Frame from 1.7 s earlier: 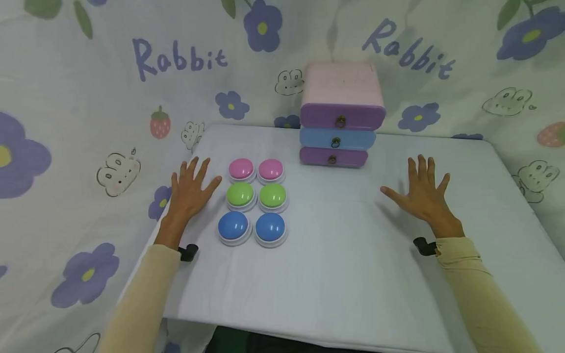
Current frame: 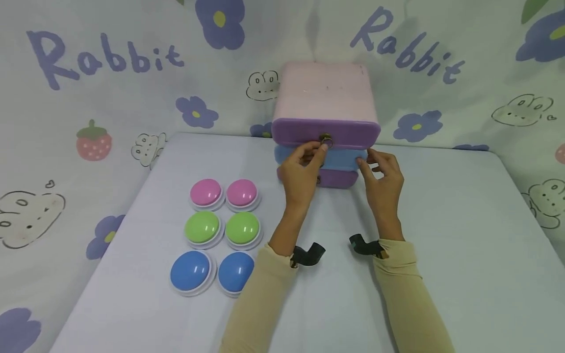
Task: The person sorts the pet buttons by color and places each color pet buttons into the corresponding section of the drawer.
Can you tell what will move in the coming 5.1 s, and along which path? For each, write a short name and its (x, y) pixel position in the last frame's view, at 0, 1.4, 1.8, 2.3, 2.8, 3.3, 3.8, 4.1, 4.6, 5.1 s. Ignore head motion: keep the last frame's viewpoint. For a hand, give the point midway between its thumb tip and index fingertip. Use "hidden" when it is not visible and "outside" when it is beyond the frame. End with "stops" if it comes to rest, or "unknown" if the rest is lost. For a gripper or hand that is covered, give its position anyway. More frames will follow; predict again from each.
purple plastic drawer: (326, 133) (325, 144) (326, 148) (327, 152) (328, 154) (328, 157) (328, 160) stops
left hand: (315, 145) (313, 162) (313, 169) (314, 174) (316, 181) (316, 189) (317, 195) (315, 205) (277, 226) (182, 264)

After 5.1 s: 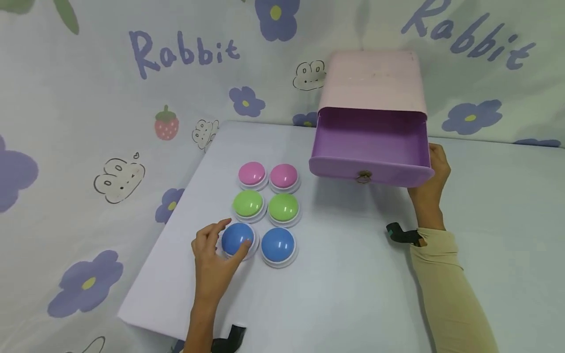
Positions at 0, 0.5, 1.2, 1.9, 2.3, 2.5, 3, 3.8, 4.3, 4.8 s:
blue pet button: (238, 240) (238, 242) (251, 205) (284, 158) (306, 141) (313, 136) (334, 128) (346, 150) stops
left hand: (232, 233) (229, 242) (241, 205) (275, 157) (298, 138) (306, 132) (328, 123) (293, 164) (272, 211) (269, 239)

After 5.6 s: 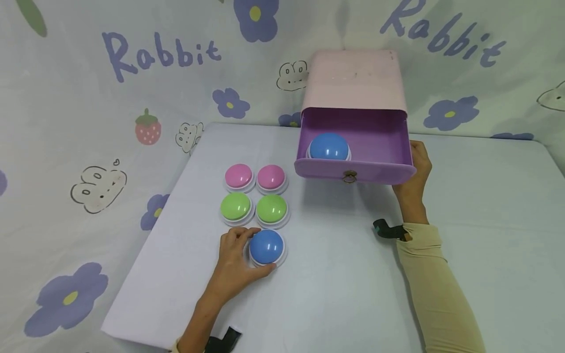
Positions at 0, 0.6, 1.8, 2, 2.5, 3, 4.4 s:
blue pet button: (267, 247) (261, 231) (313, 147) (333, 137) (376, 124) (396, 123) (385, 125)
left hand: (258, 251) (249, 234) (293, 149) (312, 141) (356, 129) (377, 127) (342, 179)

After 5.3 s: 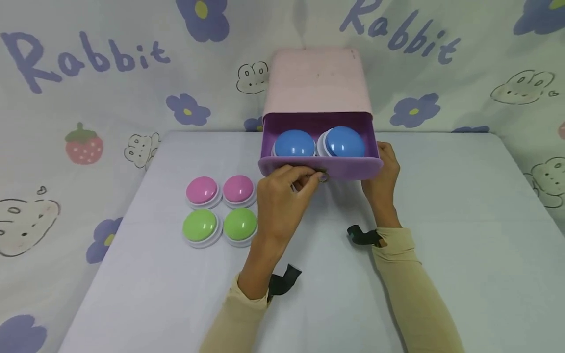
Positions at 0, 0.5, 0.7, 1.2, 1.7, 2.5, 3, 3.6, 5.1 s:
purple plastic drawer: (320, 151) (320, 145) (319, 141) (319, 133) (318, 126) stops
light blue plastic drawer: hidden hidden hidden (321, 151) (321, 151) (321, 151) (314, 147) (315, 151) (316, 172)
left hand: (309, 176) (309, 163) (307, 156) (307, 142) (308, 133) (304, 133) (305, 158) (305, 163) (305, 204)
right hand: (356, 148) (354, 149) (352, 149) (350, 145) (351, 142) (351, 131) stops

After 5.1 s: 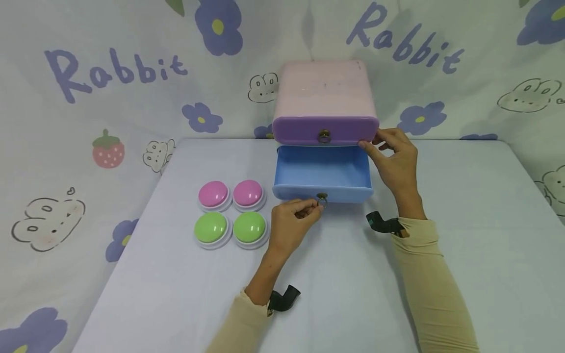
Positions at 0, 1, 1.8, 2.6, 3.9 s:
green pet button: (212, 228) (212, 228) (211, 227) (219, 210) (289, 168)
left hand: (312, 207) (303, 220) (197, 232) (206, 214) (276, 169)

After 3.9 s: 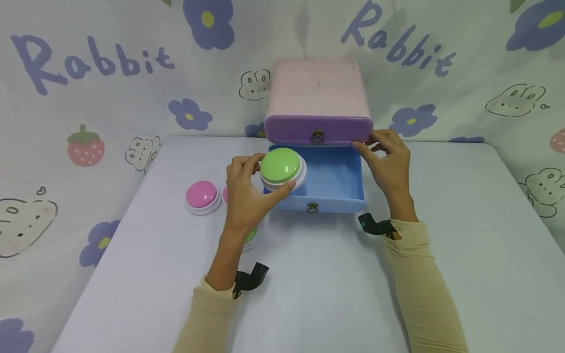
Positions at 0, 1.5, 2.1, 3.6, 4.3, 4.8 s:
green pet button: (282, 169) (296, 182) stops
green pet button: (251, 235) (251, 235) (237, 230) (270, 182) (318, 172) (332, 169)
left hand: (269, 170) (224, 221) (227, 232) (257, 182) (305, 173) (321, 171)

